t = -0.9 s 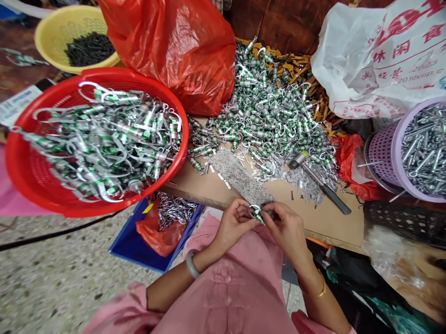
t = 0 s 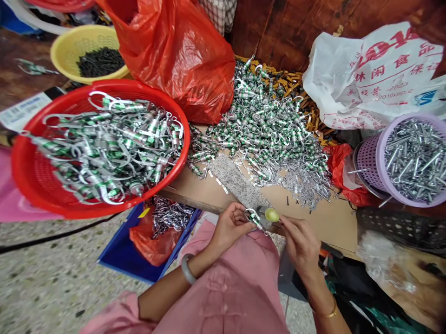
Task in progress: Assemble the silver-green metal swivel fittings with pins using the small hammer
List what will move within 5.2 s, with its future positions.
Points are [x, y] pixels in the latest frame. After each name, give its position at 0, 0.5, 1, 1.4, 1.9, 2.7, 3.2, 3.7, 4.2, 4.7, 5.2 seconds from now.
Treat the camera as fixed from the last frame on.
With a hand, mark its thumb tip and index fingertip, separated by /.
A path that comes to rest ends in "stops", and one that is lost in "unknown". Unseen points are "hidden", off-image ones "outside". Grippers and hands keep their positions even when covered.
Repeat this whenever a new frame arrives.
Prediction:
small hammer with yellow-tipped head and black grip: [296, 233] [318, 194] [319, 182] stops
silver-green swivel fitting: hidden hidden [255, 174] [255, 202] [260, 205] [260, 214] [265, 239] [261, 228] [256, 221] stops
left hand: [259, 225]/[246, 213] [260, 187]/[261, 186] [252, 177]/[263, 167] [244, 201]/[258, 195] [253, 206]/[258, 206] [256, 214]/[258, 217] [266, 238]/[258, 230] [263, 229]/[250, 219] [257, 224]/[244, 213] stops
right hand: [289, 230]/[280, 219] [307, 179]/[305, 173] [292, 183]/[286, 179] [276, 188]/[271, 186] [271, 206]/[266, 205] [262, 217]/[259, 213] [266, 233]/[265, 241] [278, 209]/[275, 213] [278, 186]/[272, 184] [258, 216]/[253, 216] [305, 169]/[304, 167]

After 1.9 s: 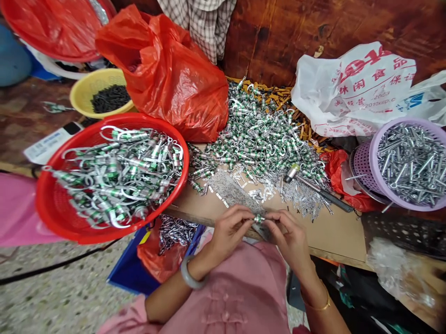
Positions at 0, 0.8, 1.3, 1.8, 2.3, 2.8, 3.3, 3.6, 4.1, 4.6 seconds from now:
small hammer with yellow-tipped head and black grip: [318, 189] [318, 189] [318, 189] [318, 189] [318, 189] [318, 189] [316, 189] [307, 220] [315, 212] [308, 198]
silver-green swivel fitting: [259, 219] [259, 228] [266, 253] [262, 241] [256, 235] [254, 233] [256, 234] [256, 235] [255, 235] [259, 242]
left hand: [251, 220]/[256, 220] [254, 228]/[257, 231] [267, 252]/[259, 243] [264, 243]/[251, 233] [258, 237]/[245, 227] [258, 238]/[246, 228] [256, 236]/[245, 227] [256, 236]/[245, 227] [255, 236]/[246, 223] [256, 238]/[260, 238]
right hand: [269, 219]/[264, 218] [261, 231]/[258, 227] [266, 247]/[267, 254] [278, 221]/[276, 224] [276, 197]/[271, 195] [258, 230]/[254, 230] [302, 178]/[300, 175] [289, 211]/[281, 202] [299, 200]/[293, 192] [271, 202]/[271, 203]

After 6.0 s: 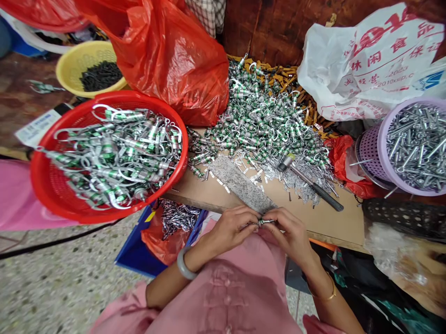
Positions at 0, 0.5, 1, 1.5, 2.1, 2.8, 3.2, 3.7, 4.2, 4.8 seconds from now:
silver-green swivel fitting: [263, 222] [266, 227] [267, 235] [262, 226] [257, 219] stops
left hand: [259, 226]/[262, 230] [261, 230]/[264, 238] [267, 238]/[264, 232] [265, 228]/[258, 220] [259, 220]/[252, 215] stops
right hand: [266, 225]/[263, 223] [269, 229]/[265, 226] [270, 230]/[269, 236] [270, 223]/[274, 232] [269, 181]/[268, 180] [265, 204]/[261, 206] [262, 211]/[261, 213] [262, 213]/[262, 218] [261, 213]/[264, 219] [295, 171]/[297, 170]

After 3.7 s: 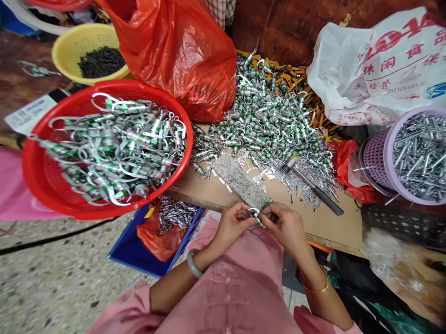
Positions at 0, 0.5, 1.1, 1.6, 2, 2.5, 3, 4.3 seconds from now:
small hammer with yellow-tipped head and black grip: [313, 187] [313, 187] [312, 187] [299, 228] [312, 187] [308, 184] stops
silver-green swivel fitting: [256, 216] [255, 216] [257, 218] [259, 220] [259, 221] [261, 219] [256, 219] [270, 238]
left hand: [261, 221]/[252, 216] [260, 221]/[252, 216] [259, 221]/[251, 215] [258, 220]/[250, 215] [256, 220]/[256, 215] [254, 216]/[257, 217] [256, 220]/[254, 223] [270, 233]/[265, 231]
right hand: [263, 215]/[264, 220] [263, 214]/[266, 220] [298, 174]/[299, 172] [290, 227]/[280, 215] [297, 174]/[293, 169] [272, 188]/[270, 188] [258, 217]/[260, 221] [272, 231]/[272, 238]

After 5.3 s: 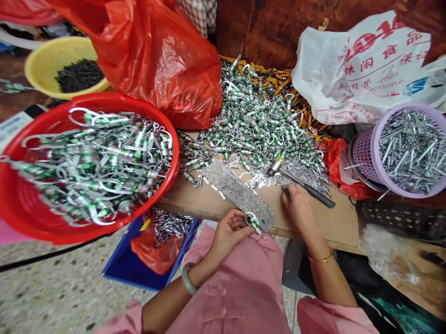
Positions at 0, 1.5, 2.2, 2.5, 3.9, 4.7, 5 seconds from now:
small hammer with yellow-tipped head and black grip: [300, 184] [300, 184] [307, 233] [315, 207] [311, 176] stops
silver-green swivel fitting: [256, 226] [255, 226] [255, 225] [239, 224] hidden hidden hidden
silver-green swivel fitting: hidden hidden hidden hidden [254, 202] [252, 215] [252, 219]
left hand: [255, 229]/[244, 218] [256, 229]/[245, 219] [256, 228]/[245, 218] [227, 224]/[224, 213] [247, 204]/[253, 206] [252, 218]/[249, 218] [254, 220]/[252, 219]
right hand: [286, 193]/[284, 192] [272, 204]/[268, 203] [292, 227]/[283, 213] [307, 210]/[304, 199] [270, 189]/[267, 189] [260, 217]/[254, 221] [260, 221]/[253, 224]

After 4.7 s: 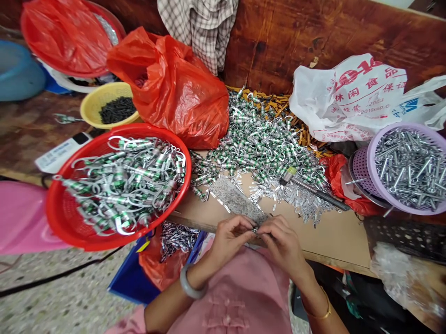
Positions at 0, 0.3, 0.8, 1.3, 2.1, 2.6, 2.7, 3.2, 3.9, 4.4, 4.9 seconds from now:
small hammer with yellow-tipped head and black grip: [314, 191] [314, 191] [314, 191] [314, 191] [314, 191] [314, 191] [314, 191] [314, 191] [311, 202] [309, 226] [307, 199]
silver-green swivel fitting: [255, 229] [255, 234] [259, 234] [266, 259] [263, 244] [259, 242] [261, 243] [258, 238] stops
left hand: [255, 232]/[253, 233] [257, 235]/[255, 234] [254, 232]/[259, 236] [266, 257]/[259, 245] [262, 244]/[249, 236] [261, 243]/[249, 235] [261, 244]/[249, 236] [261, 243]/[249, 236] [259, 241]/[247, 234] [258, 241]/[248, 232] [256, 236]/[256, 235]
right hand: [263, 232]/[257, 236] [262, 235]/[256, 239] [260, 237]/[257, 232] [267, 250]/[268, 259] [276, 206]/[274, 207] [268, 234]/[259, 231] [268, 230]/[262, 229] [264, 238]/[263, 240] [291, 196]/[288, 193] [300, 220]/[294, 209] [278, 202]/[276, 201]

